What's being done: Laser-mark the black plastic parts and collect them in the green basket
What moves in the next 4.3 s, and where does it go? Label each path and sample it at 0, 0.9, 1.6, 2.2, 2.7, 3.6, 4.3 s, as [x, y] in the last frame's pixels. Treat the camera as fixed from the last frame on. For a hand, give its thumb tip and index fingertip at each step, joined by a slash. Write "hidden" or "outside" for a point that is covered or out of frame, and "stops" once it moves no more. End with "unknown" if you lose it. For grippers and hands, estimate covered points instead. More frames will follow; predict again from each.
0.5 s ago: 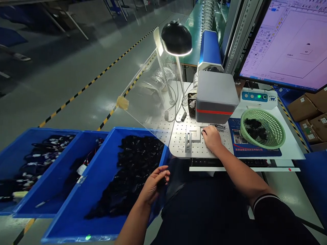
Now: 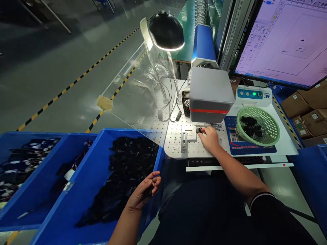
right hand: [200, 133]/[201, 131] [200, 132]/[200, 131] [199, 132]/[200, 131] [205, 146]/[204, 145] [209, 171]/[207, 166] [216, 145]/[215, 143] [212, 140]/[211, 138]

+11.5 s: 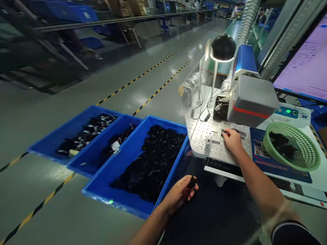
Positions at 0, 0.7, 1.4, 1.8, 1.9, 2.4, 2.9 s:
small black plastic part: [192, 182] [200, 174] [229, 142] [224, 132] stops
left hand: [191, 176]/[196, 179] [198, 166]/[207, 172] [166, 150]/[160, 147] [168, 155]/[160, 151] [169, 155]/[161, 152] [168, 153]/[162, 153] [168, 153]/[160, 154]
right hand: [223, 132]/[223, 131] [245, 158]/[245, 152] [228, 141]/[227, 141] [223, 133]/[222, 131] [224, 133]/[225, 130] [223, 135]/[223, 134] [222, 134]/[223, 133]

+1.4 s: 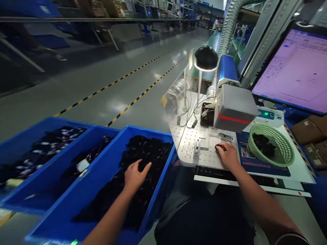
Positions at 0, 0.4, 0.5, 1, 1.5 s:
small black plastic part: [219, 148] [213, 139] stops
left hand: [151, 164]/[144, 162] [154, 169]/[144, 166] [154, 170]/[145, 167] [154, 167]/[146, 167] [153, 167]/[144, 169]
right hand: [218, 147]/[217, 147] [212, 139]/[211, 137] [213, 140]/[213, 136] [212, 141]/[213, 140] [212, 141]/[213, 140]

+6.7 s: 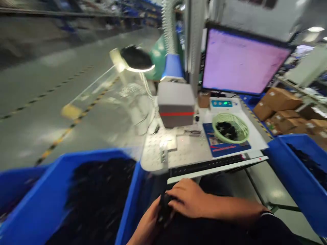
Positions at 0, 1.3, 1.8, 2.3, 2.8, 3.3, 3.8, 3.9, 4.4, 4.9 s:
small black plastic part: [166, 201] [181, 150] [193, 150] [184, 146] [179, 141] [177, 140] stops
left hand: [170, 198]/[173, 196] [139, 185]/[142, 184] [136, 199]/[140, 197] unknown
right hand: [169, 207]/[164, 199] [185, 151]/[186, 150] [195, 150]/[198, 149] [186, 144]/[189, 146] [181, 142]/[184, 139] [179, 142]/[180, 142] [179, 141]/[179, 140] stops

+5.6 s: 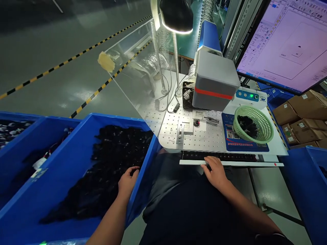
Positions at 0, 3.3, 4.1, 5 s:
small black plastic part: hidden hidden [187, 173] [196, 123]
left hand: [139, 170]/[139, 169] [159, 171]/[158, 166] [185, 180]/[191, 183] [141, 175]/[138, 175]
right hand: [204, 165]/[202, 159] [223, 141]/[222, 137] [188, 174]/[187, 173] [197, 124]/[198, 121]

